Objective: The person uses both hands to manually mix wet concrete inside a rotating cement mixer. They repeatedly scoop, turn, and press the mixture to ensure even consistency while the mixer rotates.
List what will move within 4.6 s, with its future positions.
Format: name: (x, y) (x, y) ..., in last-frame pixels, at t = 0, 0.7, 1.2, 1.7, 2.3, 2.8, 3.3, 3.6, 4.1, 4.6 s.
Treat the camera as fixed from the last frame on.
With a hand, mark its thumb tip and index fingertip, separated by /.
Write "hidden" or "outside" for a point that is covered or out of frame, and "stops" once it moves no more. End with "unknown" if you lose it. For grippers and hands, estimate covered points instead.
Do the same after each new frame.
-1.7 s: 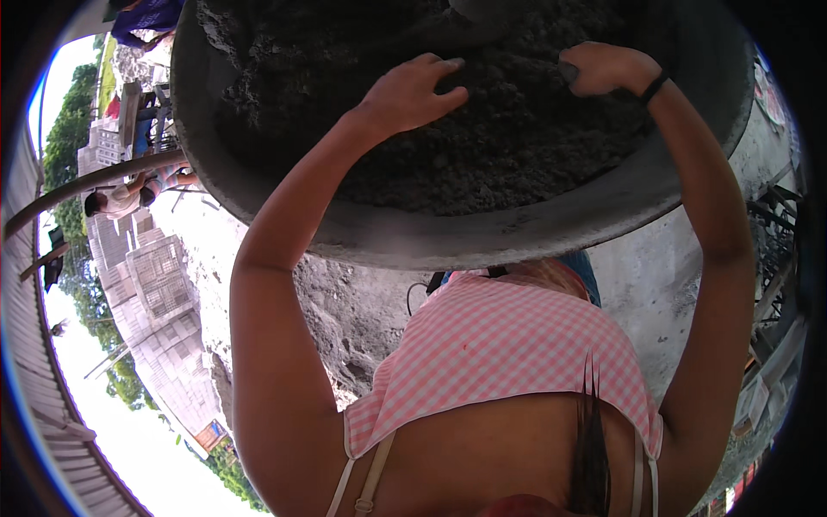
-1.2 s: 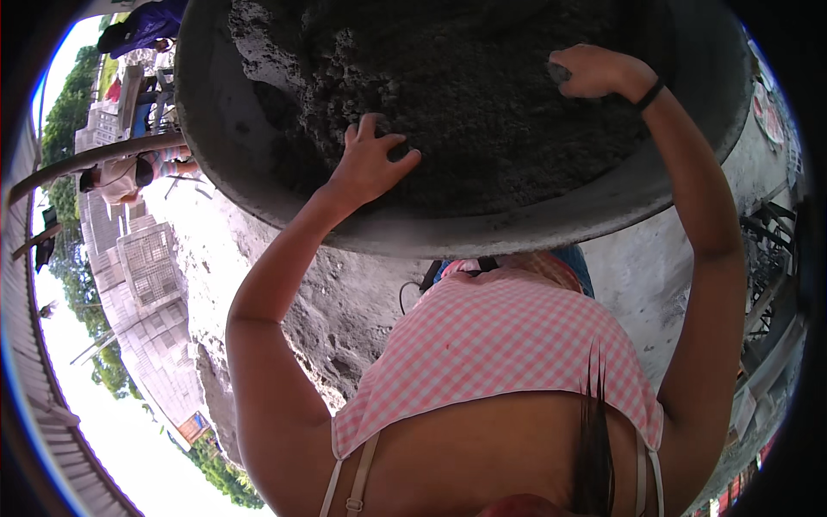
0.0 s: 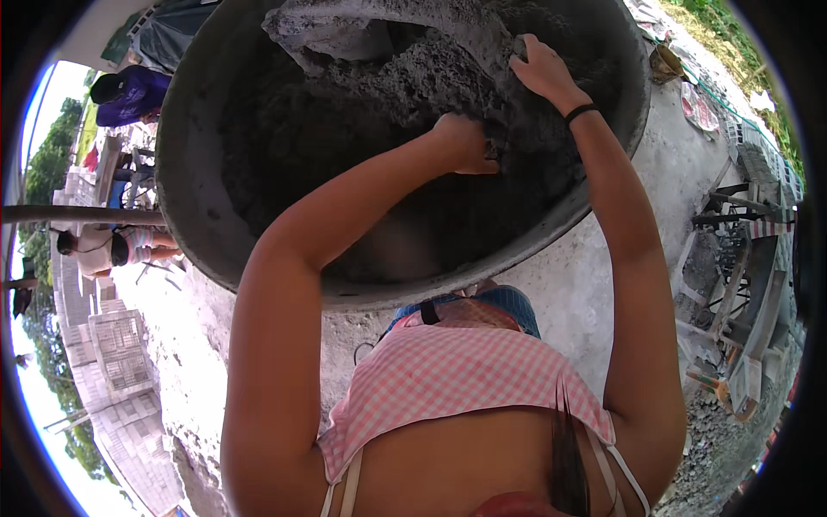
gray cement-coated stone: (519, 49) (474, 91) (425, 142) (429, 234) (421, 204) (559, 57) hidden hidden hidden hidden
left hand: (495, 160)/(475, 139) (293, 183)/(301, 173) (296, 209)/(303, 198) (349, 255)/(359, 243) (394, 228)/(408, 240) (263, 188)/(267, 170) (259, 195)/(264, 173) (256, 197)/(263, 179) (189, 180)/(180, 176) (179, 184)/(181, 180)

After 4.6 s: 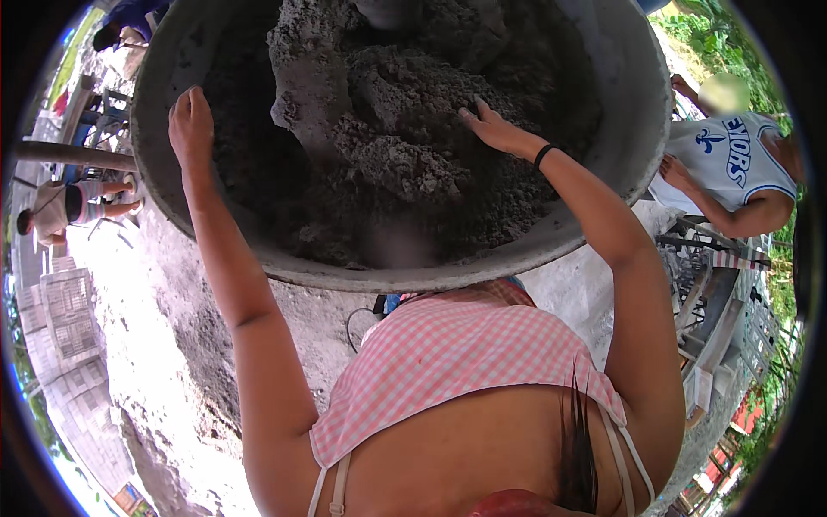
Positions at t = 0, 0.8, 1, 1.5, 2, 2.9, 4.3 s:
left hand: (195, 91)/(195, 89) (602, 33)/(595, 12) (629, 44)/(617, 37) (606, 86)/(584, 82) (454, 152)/(428, 128) (384, 144)/(358, 124) (359, 136)/(350, 129)
right hand: (461, 112)/(476, 101) (593, 39)/(598, 30) (622, 51)/(624, 40) (589, 91)/(585, 82) (624, 145)/(616, 134) (590, 182)/(588, 165) (481, 37)/(470, 48)

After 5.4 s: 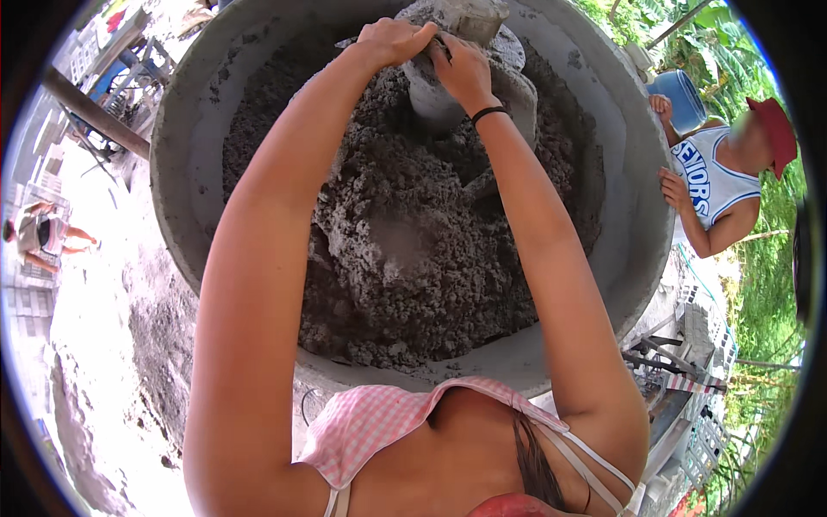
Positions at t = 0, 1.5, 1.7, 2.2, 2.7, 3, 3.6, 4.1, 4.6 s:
left hand: (427, 29)/(412, 39) (346, 232)/(346, 211) (334, 222)/(333, 204) (317, 204)/(315, 188) (316, 207)/(315, 192) unknown
right hand: (429, 50)/(439, 33) (585, 134)/(606, 123) (544, 150)/(549, 142) (429, 198)/(424, 185) (469, 190)/(469, 184) (520, 218)/(517, 211) (592, 211)/(589, 190) (575, 214)/(573, 186) (554, 220)/(558, 203)

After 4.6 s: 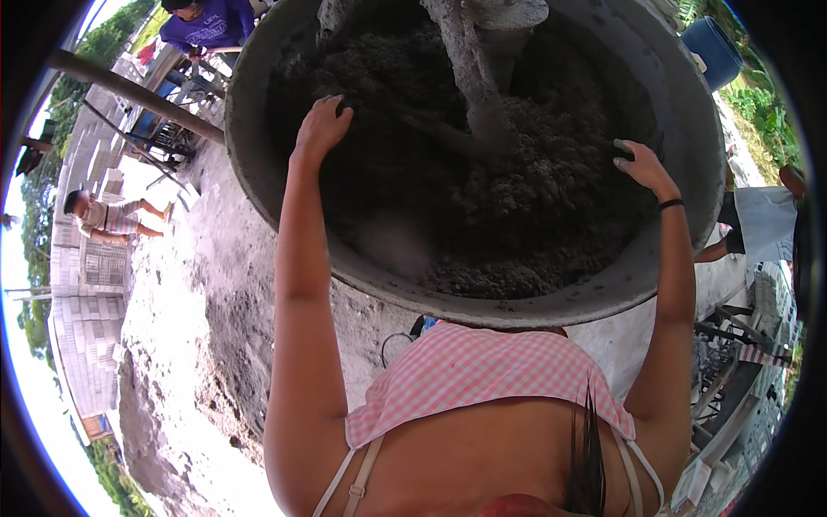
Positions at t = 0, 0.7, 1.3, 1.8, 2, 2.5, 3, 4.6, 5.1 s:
left hand: (347, 107)/(338, 97) (272, 86)/(292, 80) (400, 88)/(436, 109) (445, 110)/(477, 137) (434, 107)/(468, 133) (431, 113)/(451, 129) (386, 139)/(389, 126) (334, 105)/(329, 86) (317, 86)/(306, 77)
right hand: (617, 157)/(619, 141) (454, 108)/(452, 102) (458, 93)/(471, 88) (592, 96)/(585, 98) (627, 103)/(629, 101) (646, 137)/(646, 129) (642, 133)/(641, 128) (605, 169)/(613, 174) (607, 167)/(614, 171)

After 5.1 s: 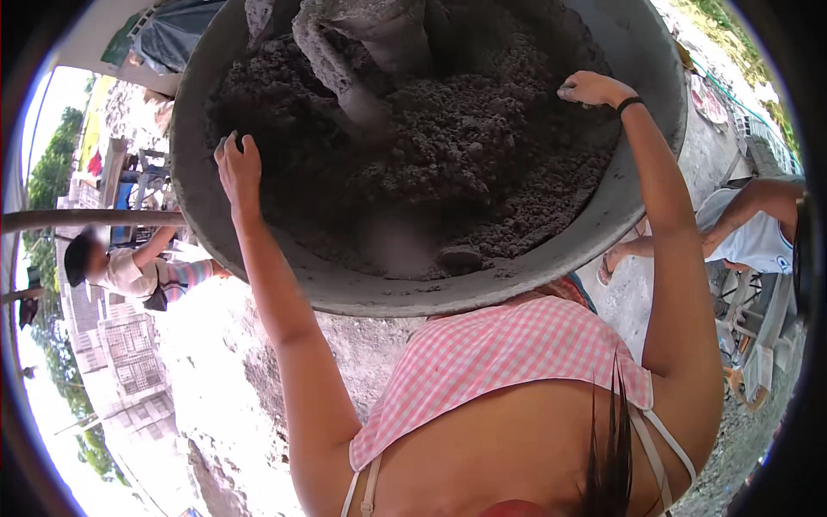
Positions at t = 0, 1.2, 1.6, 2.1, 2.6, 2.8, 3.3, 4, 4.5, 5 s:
left hand: (245, 136)/(233, 131) (207, 150)/(220, 141) (290, 121)/(324, 119) (349, 115)/(394, 115) (348, 128)/(358, 117) (342, 172)/(351, 161) (348, 157)/(344, 153) stops
right hand: (558, 92)/(568, 94) (490, 135)/(484, 116) (390, 175)/(383, 121) (515, 134)/(496, 97) (585, 115)/(584, 99) (558, 120)/(562, 121) (542, 118)/(540, 115) (539, 91)/(526, 76) (527, 90)/(510, 80) (519, 111)/(515, 107)

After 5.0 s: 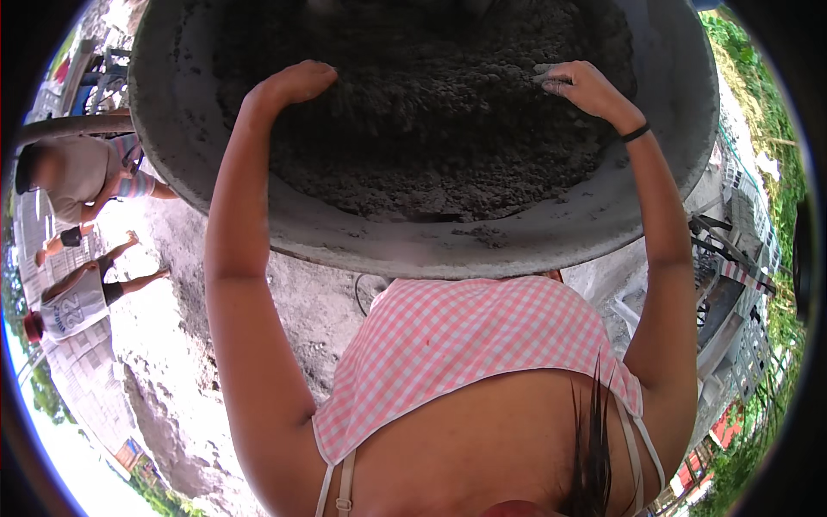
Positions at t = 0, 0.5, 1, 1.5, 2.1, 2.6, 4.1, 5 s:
rounded gray concrete lump: hidden hidden hidden hidden hidden (584, 152) (463, 150) (489, 116)
left hand: (336, 77)/(333, 70) (259, 39)/(228, 25) (187, 48)/(173, 38) (163, 74)/(160, 71) (220, 99)/(221, 104) (260, 90)/(261, 84) (364, 178)/(358, 185) (440, 68)/(474, 110)
right hand: (548, 78)/(543, 72) (504, 126)/(500, 112) (514, 126)/(513, 110) (500, 125)/(511, 116) (475, 102)/(490, 99) (581, 71)/(580, 64) (474, 167)/(464, 159) (459, 102)/(449, 113)

